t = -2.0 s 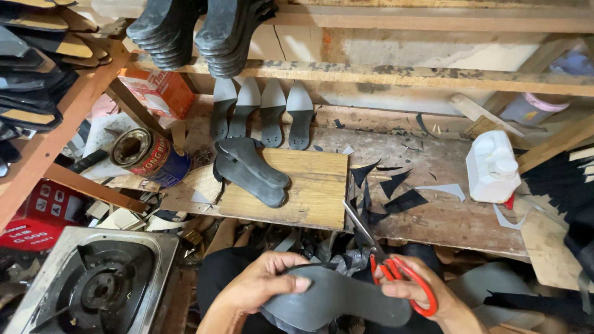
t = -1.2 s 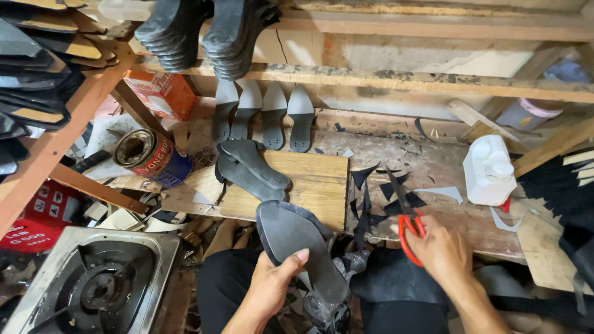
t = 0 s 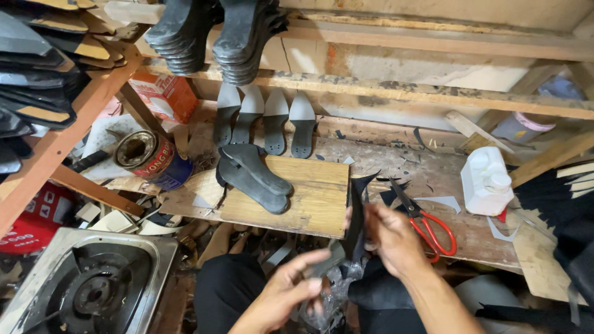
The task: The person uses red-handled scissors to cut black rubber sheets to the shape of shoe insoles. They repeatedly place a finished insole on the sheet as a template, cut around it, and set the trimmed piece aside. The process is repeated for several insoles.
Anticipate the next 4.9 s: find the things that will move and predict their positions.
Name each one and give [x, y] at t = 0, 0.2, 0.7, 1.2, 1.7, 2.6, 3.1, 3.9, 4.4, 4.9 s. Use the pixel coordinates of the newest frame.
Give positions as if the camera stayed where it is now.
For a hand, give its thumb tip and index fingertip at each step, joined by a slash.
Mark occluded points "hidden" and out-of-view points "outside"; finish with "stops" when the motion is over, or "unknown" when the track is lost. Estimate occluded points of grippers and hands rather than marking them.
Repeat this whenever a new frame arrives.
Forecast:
insole with black toe covering: [347, 237] [304, 225] [321, 225] [318, 228] [321, 225] [284, 160] [254, 148] [250, 153] hidden hidden
black insole: [256, 168] [256, 168] [255, 159] [240, 150] [240, 150] [240, 150] [240, 150] [227, 147] hidden hidden
black insole: [252, 188] [252, 188] [252, 188] [252, 188] [252, 188] [252, 188] [252, 188] [252, 188] [247, 173] [236, 177]
left hand: [320, 279]/[333, 257] [308, 262]/[309, 246] [315, 269]/[316, 267] [315, 264]/[317, 263] [314, 259]/[316, 258] [248, 187]/[244, 181] [251, 191]/[246, 186] [248, 190]/[243, 185] [242, 188]/[233, 184] [241, 187]/[235, 189]
right hand: [369, 214]/[360, 206] [366, 196]/[365, 185] [285, 219]/[280, 193] [298, 188]/[302, 165] [321, 228]/[316, 200] [303, 190]/[305, 154] [273, 174]/[259, 143] [266, 177]/[260, 146] [263, 218]/[253, 180] [263, 206]/[256, 174]

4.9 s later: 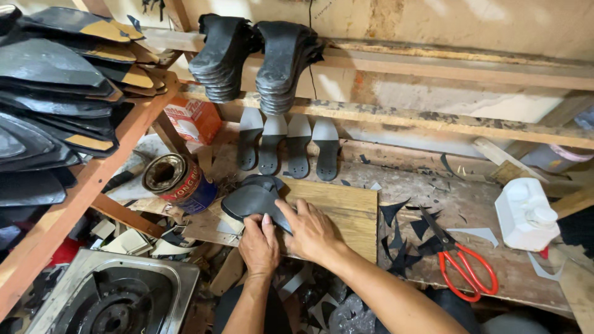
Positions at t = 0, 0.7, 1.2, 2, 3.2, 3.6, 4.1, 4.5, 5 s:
black insole: [262, 202] [271, 201] [290, 203] [347, 165] [397, 172] stops
black rubber sheet: [450, 306] [450, 306] [450, 306] [450, 306] [429, 304] [407, 294] [413, 316] [439, 313] [397, 281]
left hand: [267, 213]/[260, 215] [271, 215]/[268, 221] [273, 215]/[266, 227] [276, 217]/[269, 225] [279, 223]/[273, 228] [326, 278]/[336, 291] [348, 287]/[358, 286] [333, 249]/[344, 248] [327, 232]/[335, 231]
right hand: [289, 234]/[281, 200] [295, 238]/[291, 195] [308, 242]/[310, 196] [354, 205]/[373, 162] outside/[401, 307] [418, 315]/[415, 302] [401, 317]/[398, 276] [441, 305]/[424, 263] [369, 226]/[376, 215]

